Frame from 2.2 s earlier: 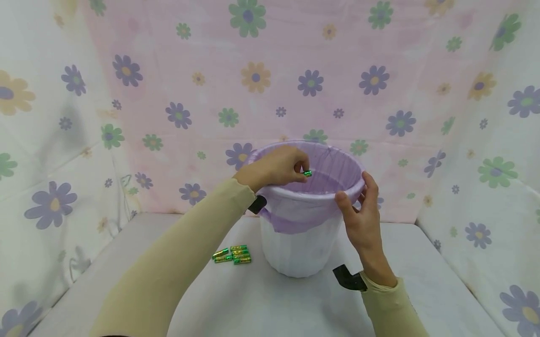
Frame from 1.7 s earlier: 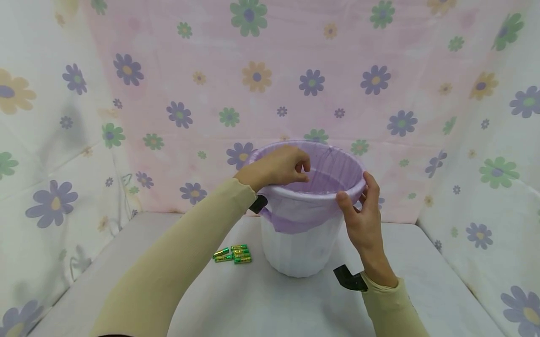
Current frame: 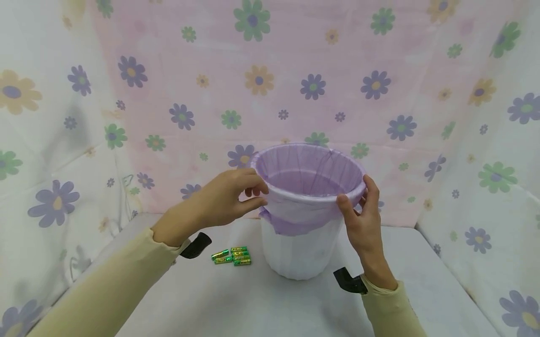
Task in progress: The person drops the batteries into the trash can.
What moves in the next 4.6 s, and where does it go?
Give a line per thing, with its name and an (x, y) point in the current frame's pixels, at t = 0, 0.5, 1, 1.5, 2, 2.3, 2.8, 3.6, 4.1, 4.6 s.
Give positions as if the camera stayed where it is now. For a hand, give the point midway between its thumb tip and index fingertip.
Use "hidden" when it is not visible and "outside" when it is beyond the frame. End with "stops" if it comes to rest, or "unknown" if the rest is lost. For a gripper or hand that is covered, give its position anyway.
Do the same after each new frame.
green and gold battery: (242, 263) (242, 263) (242, 263) (242, 263) (243, 261) (244, 262) (246, 267) (247, 270) (252, 271) (265, 262)
left hand: (260, 202) (244, 229) (239, 253) (240, 264) (242, 264) (243, 265) (243, 271) (244, 274) (249, 273) (261, 266)

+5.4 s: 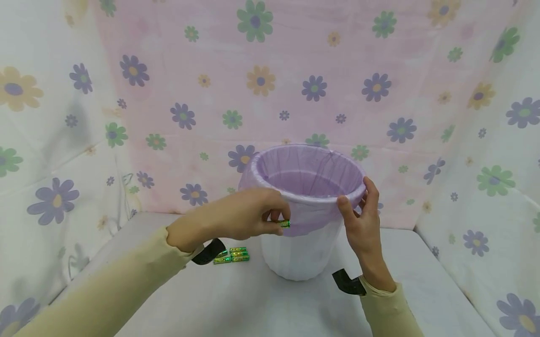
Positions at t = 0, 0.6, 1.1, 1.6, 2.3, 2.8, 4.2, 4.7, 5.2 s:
green and gold battery: (284, 224) (294, 175) (300, 170) (306, 174) hidden hidden hidden hidden hidden
left hand: (278, 231) (289, 181) (295, 174) (301, 178) (300, 177) (298, 174) (249, 208) (241, 227) (244, 243)

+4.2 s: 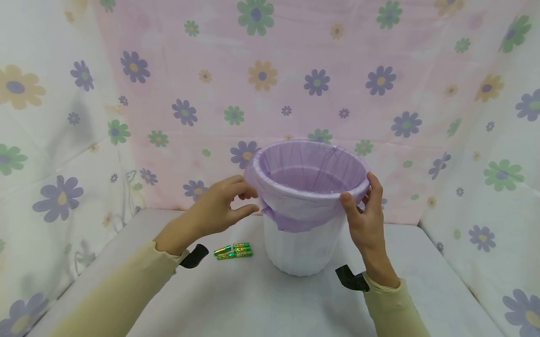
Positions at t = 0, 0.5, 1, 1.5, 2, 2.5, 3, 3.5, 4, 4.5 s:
green and gold battery: (244, 254) (244, 254) (244, 254) (245, 253) (245, 253) (246, 254) (249, 256) (252, 261) (256, 264) (255, 264)
left hand: (251, 205) (243, 224) (246, 240) (247, 251) (246, 254) (246, 256) (247, 258) (251, 264) stops

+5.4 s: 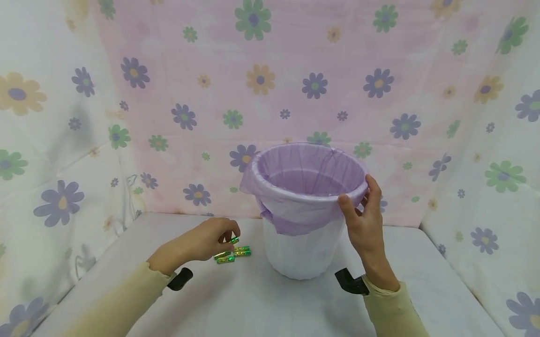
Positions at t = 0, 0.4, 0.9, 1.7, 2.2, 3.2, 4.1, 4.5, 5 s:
green and gold battery: (233, 241) (234, 216) (256, 178) (299, 169) (305, 172) hidden hidden hidden hidden
left hand: (231, 244) (231, 220) (253, 183) (296, 172) (303, 175) (303, 177) (291, 176) (269, 183) (250, 198)

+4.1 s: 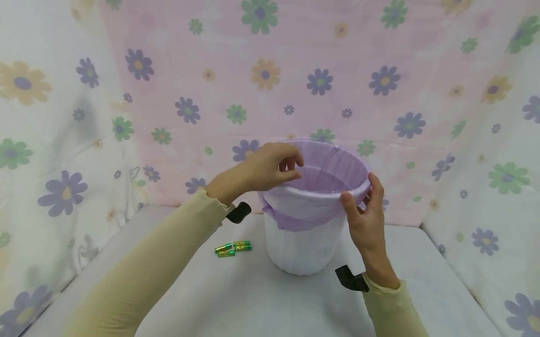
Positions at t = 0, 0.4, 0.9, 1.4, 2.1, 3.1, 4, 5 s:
green and gold battery: (226, 254) (226, 254) (226, 254) (226, 254) (226, 254) (227, 253) (229, 259) (234, 262)
left hand: (295, 172) (273, 179) (253, 194) (242, 214) (235, 236) (228, 253) (227, 261) (232, 264)

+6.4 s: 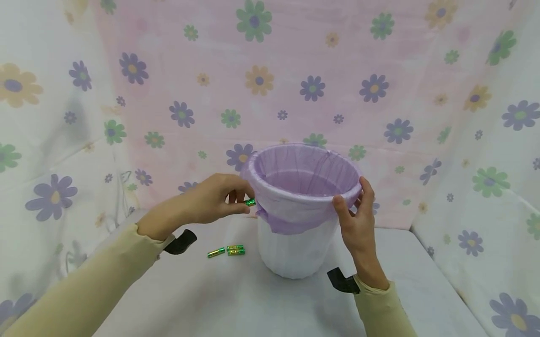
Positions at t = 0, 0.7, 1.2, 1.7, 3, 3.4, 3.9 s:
green and gold battery: (249, 202) (276, 173) (291, 169) (301, 167) hidden hidden hidden
left hand: (245, 207) (272, 178) (287, 173) (298, 172) (298, 170) (286, 172) (263, 183)

